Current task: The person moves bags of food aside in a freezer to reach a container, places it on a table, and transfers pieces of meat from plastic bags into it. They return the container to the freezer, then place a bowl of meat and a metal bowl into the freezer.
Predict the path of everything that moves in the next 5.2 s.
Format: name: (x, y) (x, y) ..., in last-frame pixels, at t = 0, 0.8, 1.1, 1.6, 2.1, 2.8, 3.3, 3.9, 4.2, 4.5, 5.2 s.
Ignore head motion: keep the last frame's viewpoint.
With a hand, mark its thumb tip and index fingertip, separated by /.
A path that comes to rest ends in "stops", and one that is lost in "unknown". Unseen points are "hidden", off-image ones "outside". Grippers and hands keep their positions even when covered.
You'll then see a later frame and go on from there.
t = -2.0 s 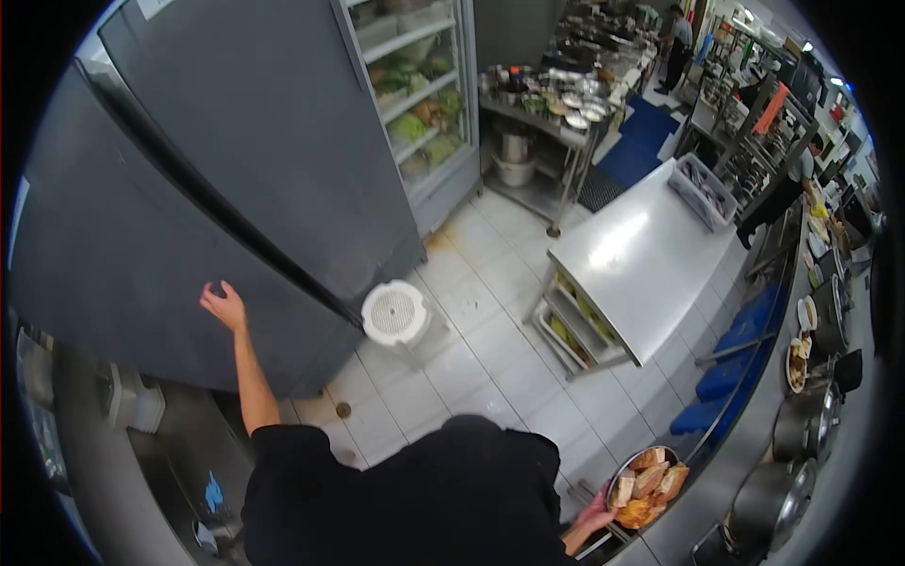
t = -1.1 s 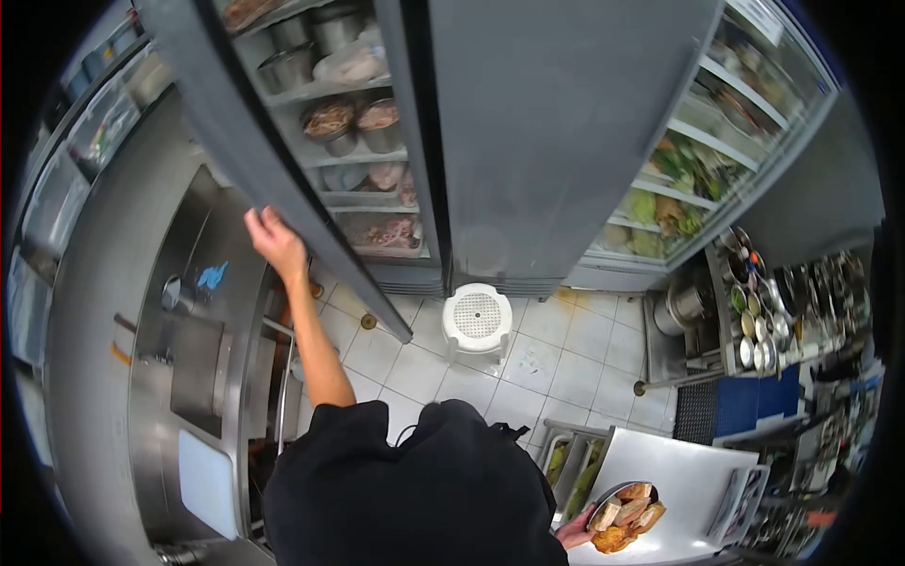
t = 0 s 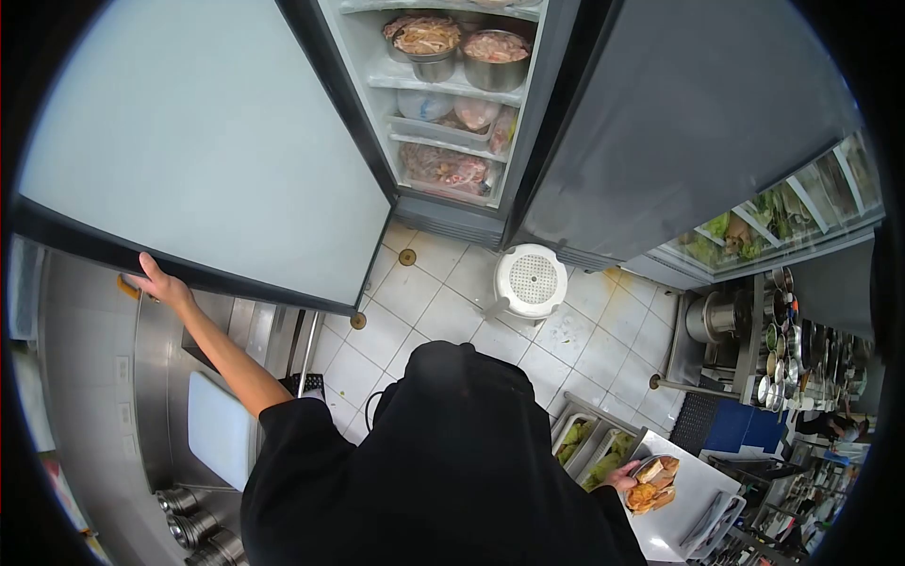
grey freezer door: (205, 156) (225, 150) (237, 150) (232, 158) (240, 174) (234, 178) (235, 182) (213, 145) (197, 120) (180, 120) (176, 103)
steel bowl of cooked meat chunks: (651, 484) (651, 483) (657, 478) (612, 382) (475, 226) (471, 186) (474, 188) (476, 220) (485, 230) (497, 251) (562, 385)
left hand: (142, 253)/(123, 251) (156, 257)/(133, 259) (169, 258)/(142, 264) (160, 263)/(145, 273) (139, 279)/(141, 263) (138, 259)/(132, 267) (143, 249)/(136, 260) (143, 297)/(138, 297) (150, 319)/(145, 310) (164, 326)/(166, 300) (328, 294)/(291, 275)
right hand: (642, 474)/(644, 467) (638, 478)/(642, 469) (647, 481)/(646, 471) (608, 408)/(602, 399) (488, 247)/(484, 242) (480, 195)/(475, 192) (483, 195)/(481, 192) (486, 235)/(481, 232) (493, 255)/(491, 248) (505, 286)/(504, 273) (557, 415)/(562, 401)

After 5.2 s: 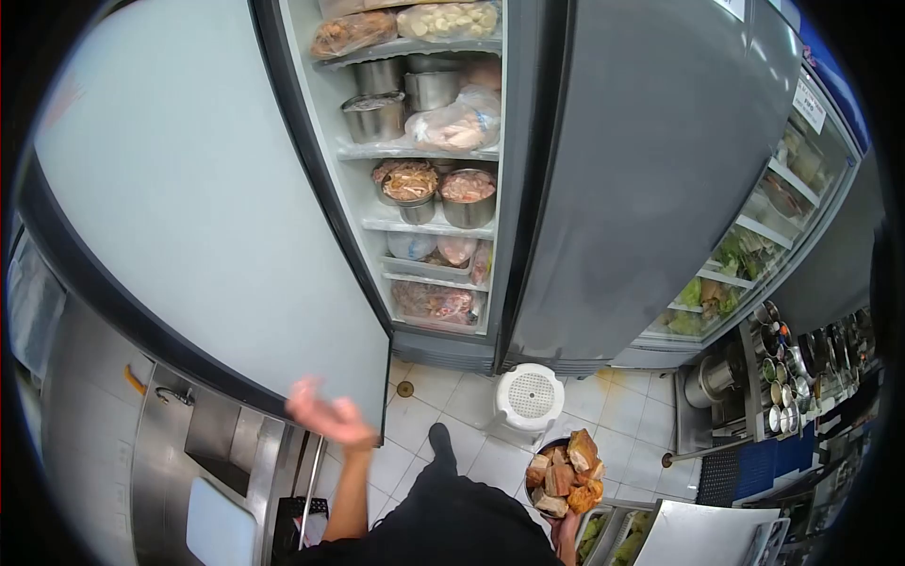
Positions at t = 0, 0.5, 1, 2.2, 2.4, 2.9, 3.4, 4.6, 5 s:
steel bowl of cooked meat chunks: (564, 478) (564, 434) (448, 330) (363, 339) (354, 332) (366, 325) (372, 264) (414, 233) (531, 379)
stacked steel containers of pale meat: (433, 83) (433, 83) (433, 83) (439, 88) (437, 87) (432, 88) (426, 95) (514, 366) (528, 550)
left hand: (347, 397)/(318, 380) (521, 448)/(520, 420) (428, 373)/(437, 360) (360, 387)/(361, 374) (352, 382)/(354, 367) (357, 375)/(360, 360) (365, 311)/(375, 296) (373, 268)/(398, 265) (480, 379)/(503, 384)
right hand: (563, 505)/(567, 493) (569, 468)/(569, 453) (489, 368)/(483, 359) (452, 74)/(452, 73) (450, 72)/(451, 71) (446, 67)/(447, 66) (447, 81)/(448, 81) (492, 430)/(526, 430) outside

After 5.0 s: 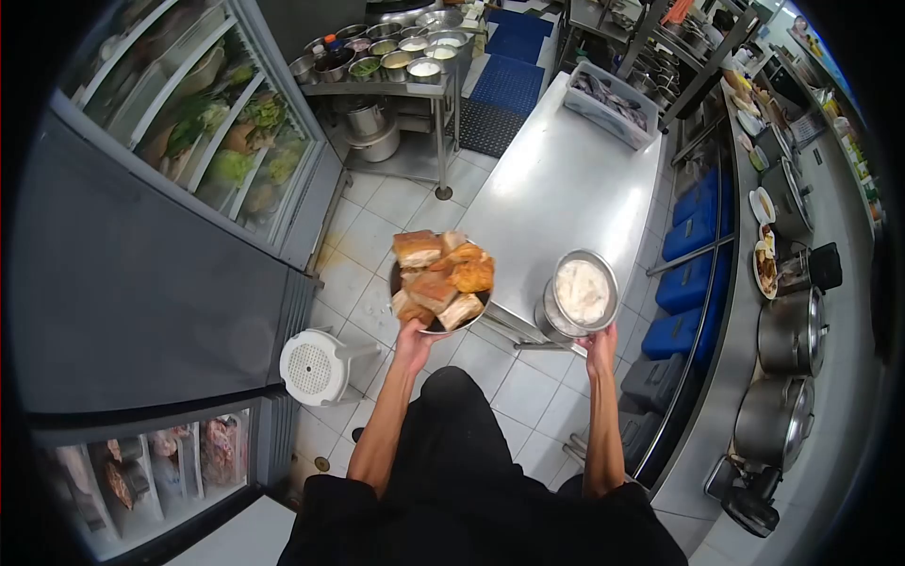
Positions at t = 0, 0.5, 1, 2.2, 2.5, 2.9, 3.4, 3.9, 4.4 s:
steel bowl of cooked meat chunks: (441, 282) (506, 244) stops
clear plastic bag of raw chicken: (156, 317) (156, 317) (156, 317) (77, 433) (68, 443) (67, 445) (70, 444) (75, 440) (67, 464)
left hand: (422, 325)/(425, 303) (494, 269)/(496, 256) (318, 437)/(318, 422) unknown
right hand: (592, 325)/(596, 312) (598, 345)/(594, 337) (390, 406)/(396, 400) unknown

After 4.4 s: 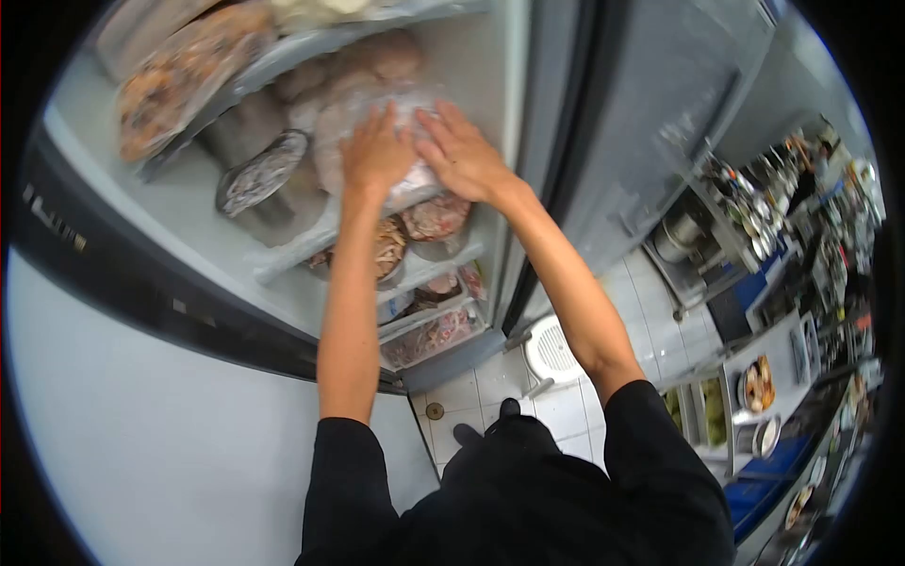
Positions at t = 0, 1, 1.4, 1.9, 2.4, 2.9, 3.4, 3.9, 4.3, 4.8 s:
steel bowl of cooked meat chunks: (756, 385) (756, 385) (756, 385) (756, 385) (761, 384) (739, 375) (636, 335) (399, 139) (366, 92) (360, 73)
left hand: (403, 131)/(385, 106) (714, 351)/(716, 348) (728, 368)/(727, 366) (742, 417)/(741, 419) (715, 393)/(713, 393) (690, 362)/(685, 359) (630, 390)/(595, 338) (419, 225)/(332, 176) (348, 122)/(325, 112) (346, 92)/(313, 94)
right hand: (425, 152)/(426, 120) (748, 449)/(742, 449) (749, 447)/(749, 450) (745, 452)/(746, 455) (751, 403)/(743, 398) (730, 400)/(726, 393) (665, 357)/(659, 359) (509, 137)/(487, 157) (435, 76)/(423, 90) (413, 52)/(406, 71)

